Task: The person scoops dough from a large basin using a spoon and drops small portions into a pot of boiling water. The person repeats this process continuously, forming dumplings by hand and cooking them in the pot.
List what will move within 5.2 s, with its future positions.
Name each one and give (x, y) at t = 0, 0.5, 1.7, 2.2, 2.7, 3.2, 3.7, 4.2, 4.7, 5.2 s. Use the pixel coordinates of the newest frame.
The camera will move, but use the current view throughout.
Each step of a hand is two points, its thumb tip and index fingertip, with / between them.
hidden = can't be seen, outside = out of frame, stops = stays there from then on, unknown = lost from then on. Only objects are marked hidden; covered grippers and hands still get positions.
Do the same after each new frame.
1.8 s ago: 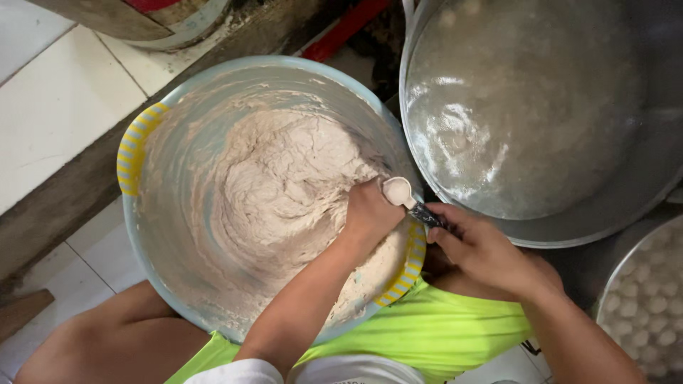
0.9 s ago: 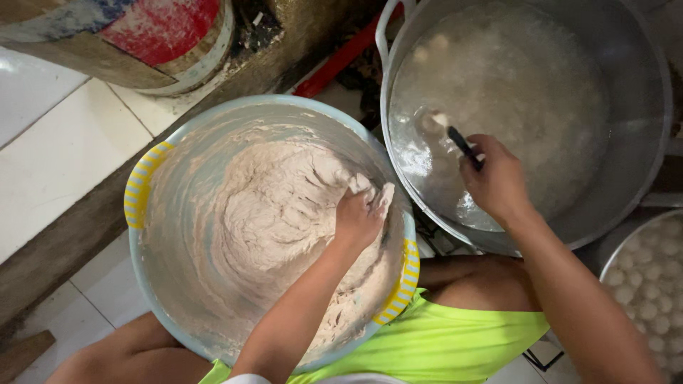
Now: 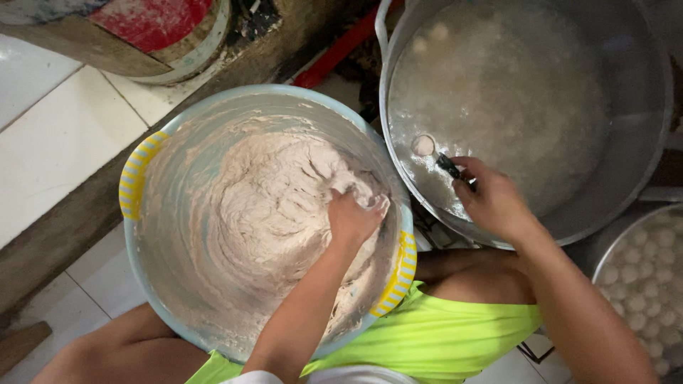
small spoon with black handle: (443, 161) (403, 203) (384, 219) (447, 154) (473, 124) (386, 212) (447, 158) (388, 215) (437, 155) (386, 223)
pale pink dough mass: (286, 203) (283, 201) (273, 209) (285, 213) (268, 209) stops
left hand: (381, 197)/(362, 195) (388, 194)/(380, 190) (373, 211)/(364, 199) (255, 230)/(232, 240) (371, 195)/(364, 184) (378, 201)/(371, 190) (374, 199)/(360, 196) (379, 205)/(369, 198) (369, 208)/(360, 206) (377, 214)/(370, 202)
right hand: (455, 183)/(454, 159) (417, 223)/(412, 198) (402, 241)/(389, 221) (451, 165)/(443, 150) (470, 146)/(484, 126) (406, 233)/(398, 211) (453, 174)/(452, 151) (406, 234)/(397, 215) (445, 173)/(444, 150) (402, 243)/(398, 218)

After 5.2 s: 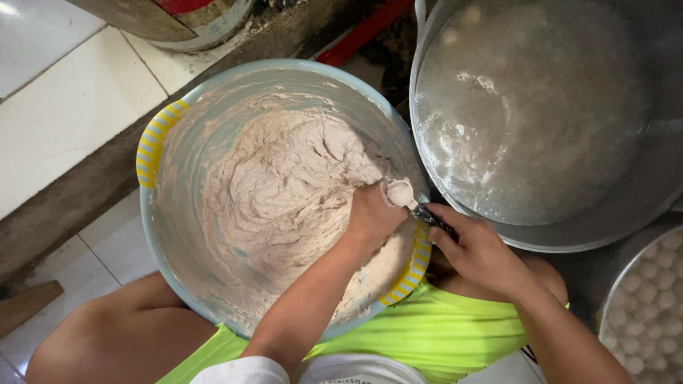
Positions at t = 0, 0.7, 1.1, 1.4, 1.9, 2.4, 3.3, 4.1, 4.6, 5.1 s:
small spoon with black handle: (417, 210) (521, 164) (527, 170) (444, 223) (464, 208) (442, 211) (481, 123) (428, 207) (478, 182) (424, 212)
pale pink dough mass: (293, 187) (309, 194) (311, 181) (304, 182) (304, 181) (304, 179) (309, 181) (300, 175) stops
left hand: (406, 201)/(399, 188) (256, 235)/(248, 231) (381, 223)/(381, 209) (415, 214)/(396, 208) (389, 202)/(365, 192) (404, 202)/(391, 199) (382, 197)/(372, 183) (407, 204)/(393, 189) (411, 194)/(394, 194) (395, 217)/(379, 202)
right hand: (433, 233)/(429, 206) (529, 188)/(534, 161) (523, 195)/(536, 179) (460, 249)/(459, 224) (477, 233)/(476, 206) (459, 234)/(460, 207) (484, 145)/(497, 126) (450, 228)/(437, 210) (491, 211)/(489, 191) (445, 235)/(433, 214)

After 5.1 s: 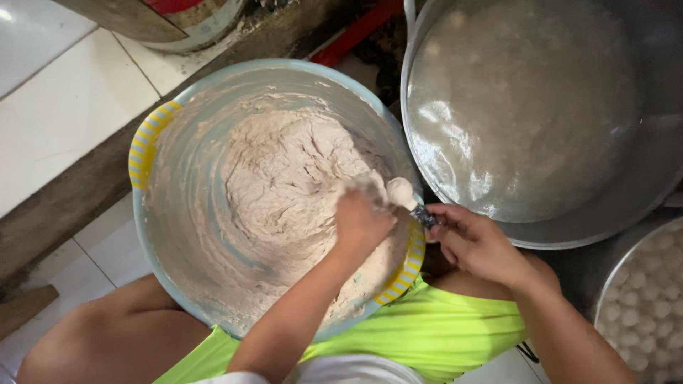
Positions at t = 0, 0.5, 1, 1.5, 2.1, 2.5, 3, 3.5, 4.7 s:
small spoon with black handle: (417, 210) (485, 127) (471, 165) (421, 194) (427, 192) (414, 192) (498, 128) (404, 208) (518, 149)
pale pink dough mass: (297, 179) (305, 187) (296, 178) (294, 177) (293, 174) (292, 177) (296, 181) (290, 180) (308, 199)
left hand: (389, 216)/(374, 201) (355, 235)/(347, 224) (405, 182)/(388, 187) (404, 190)/(383, 184) (398, 184)/(383, 180) (399, 185)/(382, 170) (386, 190)/(375, 186) (395, 208)/(386, 190) (260, 156)/(259, 152)
right hand: (438, 232)/(426, 211) (489, 154)/(501, 131) (484, 192)/(476, 180) (436, 214)/(424, 200) (446, 216)/(440, 194) (437, 212)/(424, 196) (497, 155)/(509, 133) (418, 229)/(410, 208) (517, 174)/(531, 153)

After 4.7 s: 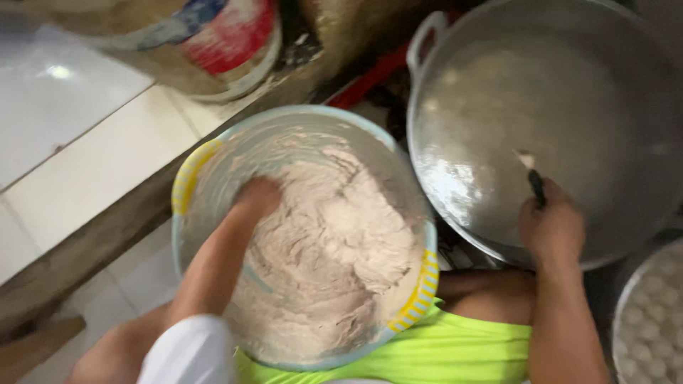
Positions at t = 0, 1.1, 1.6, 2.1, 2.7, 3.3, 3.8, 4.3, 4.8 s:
small spoon with black handle: (534, 177) (437, 262) (500, 208) (534, 191) (449, 250) (460, 249) (468, 245) (467, 248) (430, 260)
pale pink dough mass: (331, 229) (330, 219) (333, 218) (330, 213) (326, 211) stops
left hand: (287, 189)/(285, 186) (419, 246)/(416, 236) (366, 233)/(346, 232) (423, 233)/(410, 230) (418, 245)/(407, 218) (424, 236)/(410, 235) (410, 236)/(398, 231) (419, 240)/(406, 245) (395, 258)/(379, 253)
right hand: (535, 201)/(546, 180) (455, 290)/(449, 260) (511, 233)/(506, 210) (534, 216)/(547, 201) (470, 271)/(459, 253) (479, 273)/(474, 245) (483, 277)/(479, 248) (481, 271)/(480, 248) (448, 278)/(435, 260)

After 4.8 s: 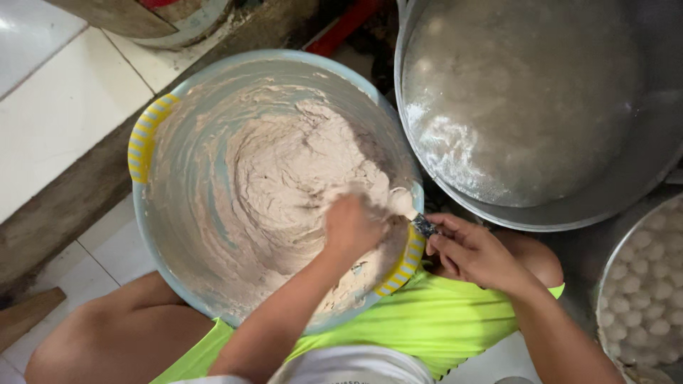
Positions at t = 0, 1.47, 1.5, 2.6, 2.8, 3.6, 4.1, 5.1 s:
small spoon with black handle: (417, 221) (551, 194) (551, 195) (473, 168) (424, 205) (493, 171) (419, 210) (524, 151)
pale pink dough mass: (304, 176) (289, 189) (285, 191) (293, 170) stops
left hand: (381, 220)/(365, 215) (349, 219)/(331, 212) (348, 219)/(327, 209) (382, 187)/(377, 184) (399, 196)/(386, 186) (387, 190)/(380, 188) (407, 203)/(399, 191) (402, 191)/(392, 184)
right hand: (436, 239)/(423, 221) (542, 221)/(570, 200) (544, 222)/(572, 202) (477, 192)/(481, 171) (448, 223)/(438, 205) (505, 192)/(508, 165) (435, 232)/(428, 205) (521, 182)/(523, 162)

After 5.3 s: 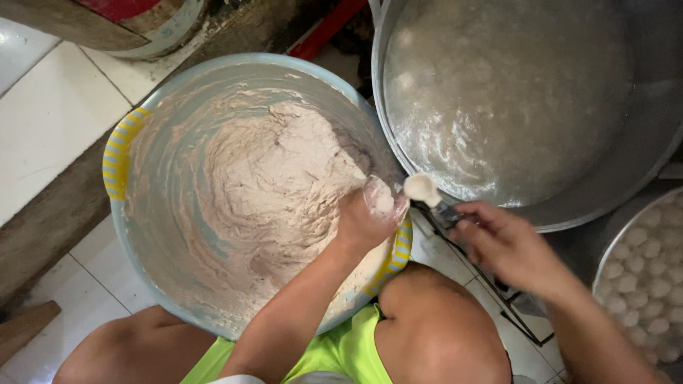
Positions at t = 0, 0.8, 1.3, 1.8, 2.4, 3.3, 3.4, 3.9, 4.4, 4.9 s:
small spoon with black handle: (440, 208) (493, 178) (418, 219) (488, 182) (411, 209) (481, 108) (499, 101) (410, 197) (486, 135) (408, 199)
left hand: (402, 199)/(391, 189) (390, 192)/(383, 193) (404, 207)/(397, 197) (389, 194)/(379, 194) (393, 198)/(382, 188) (396, 181)/(381, 188) (398, 174)/(383, 184) (401, 185)/(391, 178) (385, 175)/(375, 181) (395, 188)/(389, 175)
right hand: (466, 227)/(459, 208) (501, 202)/(507, 176) (436, 240)/(426, 211) (501, 207)/(505, 178) (428, 229)/(416, 212) (488, 127)/(501, 109) (499, 126)/(511, 108) (433, 223)/(425, 198) (498, 161)/(499, 135) (427, 218)/(420, 192)

